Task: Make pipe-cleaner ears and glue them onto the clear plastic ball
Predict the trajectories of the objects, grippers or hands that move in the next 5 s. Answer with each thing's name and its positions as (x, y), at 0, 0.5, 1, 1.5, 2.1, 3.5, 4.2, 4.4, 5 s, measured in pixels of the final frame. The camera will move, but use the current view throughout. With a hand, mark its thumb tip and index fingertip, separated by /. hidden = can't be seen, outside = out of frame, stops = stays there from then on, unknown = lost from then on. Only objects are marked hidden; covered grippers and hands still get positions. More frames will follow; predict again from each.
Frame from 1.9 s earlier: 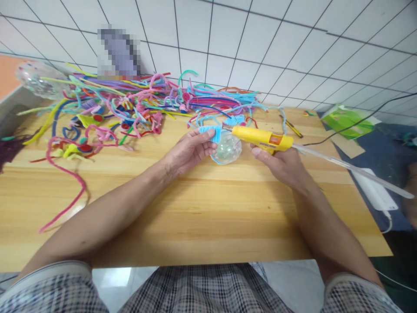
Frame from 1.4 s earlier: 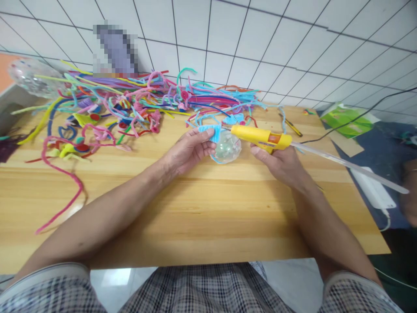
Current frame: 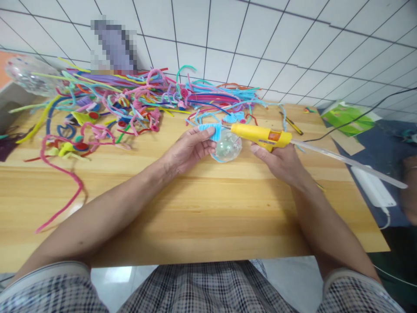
yellow hot glue gun: (265, 136) (265, 136) (265, 136) (264, 136) (264, 137) (261, 141) (320, 111) (342, 116) (329, 153)
right hand: (248, 147)/(245, 143) (247, 146)/(244, 142) (247, 146)/(244, 142) (246, 146)/(244, 143) (247, 148)/(247, 146) (243, 150)/(246, 151) (292, 122)/(293, 124) (318, 125)/(321, 128) (320, 163)/(324, 167)

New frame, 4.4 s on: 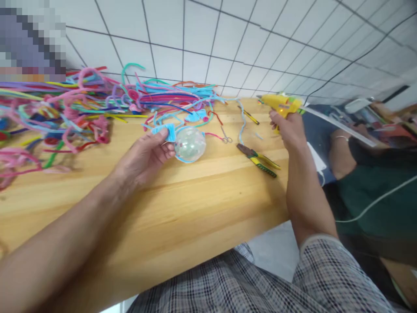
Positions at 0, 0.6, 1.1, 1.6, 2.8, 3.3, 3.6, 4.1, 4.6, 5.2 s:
yellow hot glue gun: (281, 105) (279, 137) stops
blue pipe-cleaner ear: (166, 132) (165, 132) (166, 134) (158, 129) (162, 132) (164, 132) (164, 133) (170, 138) stops
clear plastic ball: (190, 144) (190, 144) (190, 144) (187, 153) (189, 147) (192, 149) stops
left hand: (175, 129)/(167, 135) (174, 131)/(168, 134) (175, 127)/(171, 134) (165, 123)/(158, 134) (167, 125)/(163, 133) (171, 126)/(163, 135) (176, 132)/(161, 133) (176, 139)/(164, 137) (181, 141)/(168, 144) (180, 140)/(166, 145)
right hand: (267, 115)/(269, 117) (275, 146)/(279, 150) (191, 154)/(190, 126) (179, 177)/(190, 134) (202, 150)/(189, 133) (190, 165)/(192, 132) (189, 168)/(195, 134) stops

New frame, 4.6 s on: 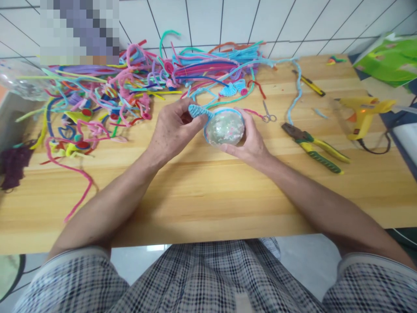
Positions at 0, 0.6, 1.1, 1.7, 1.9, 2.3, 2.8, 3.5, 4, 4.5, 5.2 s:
blue pipe-cleaner ear: (200, 112) (200, 112) (200, 113) (201, 113) (201, 114) (228, 96) (239, 130) (249, 153) (245, 155) (244, 151) (242, 147)
clear plastic ball: (224, 128) (225, 127) (224, 128) (224, 128) (224, 129) (235, 119) (221, 135) (229, 145) (227, 143) (227, 141) (229, 140)
left hand: (212, 115)/(199, 118) (211, 114)/(197, 120) (210, 115)/(196, 122) (209, 117)/(198, 124) (211, 117)/(199, 125) (219, 130)/(208, 92) (236, 151)/(221, 106) (238, 164)/(235, 127) (227, 156)/(230, 152) (225, 154)/(229, 150) (227, 149)/(229, 145)
right hand: (217, 149)/(229, 109) (218, 150)/(229, 109) (218, 151)/(230, 110) (218, 151)/(230, 109) (218, 151)/(230, 110) (233, 147)/(248, 100) (237, 168)/(241, 108) (245, 157)/(240, 145) (239, 158)/(235, 143) (240, 156)/(236, 142) (243, 150)/(238, 140)

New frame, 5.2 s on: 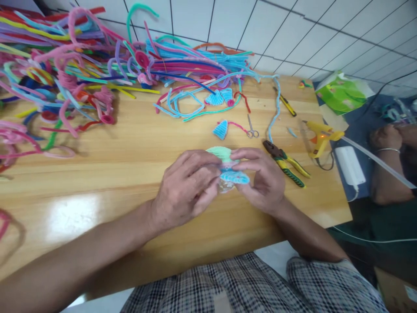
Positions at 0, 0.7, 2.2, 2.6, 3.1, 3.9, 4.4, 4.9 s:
blue pipe-cleaner ear: (235, 177) (226, 156) stops
left hand: (218, 178)/(222, 178) (218, 166)/(215, 171) (220, 169)/(215, 173) stops
right hand: (233, 176)/(230, 170) (229, 168)/(229, 161) (231, 164)/(234, 170) stops

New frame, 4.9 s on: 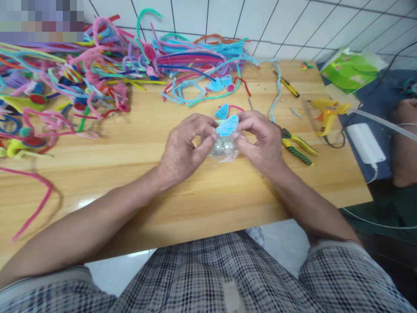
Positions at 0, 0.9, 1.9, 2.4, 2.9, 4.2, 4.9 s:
blue pipe-cleaner ear: (227, 126) (242, 166) (242, 167) (239, 161) (230, 138) (224, 128) (224, 126)
left hand: (219, 135)/(216, 141) (225, 163)/(228, 157) (223, 164)/(226, 163) (225, 159)/(230, 155) (223, 142)/(222, 142) (225, 137)/(217, 134) (218, 134)/(217, 135)
right hand: (229, 134)/(232, 137) (239, 165)/(239, 162) (241, 159)/(241, 161) (238, 157)/(239, 154) (234, 142)/(234, 136) (227, 135)/(230, 134) (230, 134)/(228, 134)

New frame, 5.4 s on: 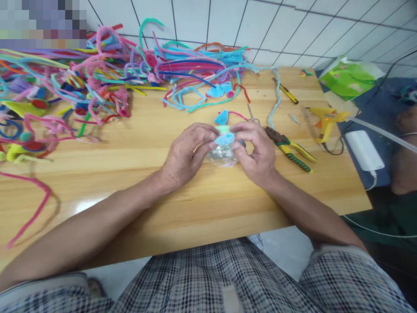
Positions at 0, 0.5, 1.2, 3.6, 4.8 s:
yellow hot glue gun: (328, 119) (328, 119) (328, 119) (329, 114) (294, 115)
blue pipe-cleaner ear: (224, 139) (223, 136) (196, 117) (199, 123) (228, 106)
clear plastic ball: (223, 148) (224, 146) (215, 136) (217, 139) (226, 134)
left hand: (219, 146)/(218, 145) (226, 158)/(221, 137) (218, 142)/(206, 119) (226, 162)/(208, 123) (213, 122)/(212, 121)
right hand: (230, 145)/(228, 142) (231, 142)/(229, 139) (214, 160)/(225, 118) (310, 120)/(316, 123) (274, 124)/(274, 124)

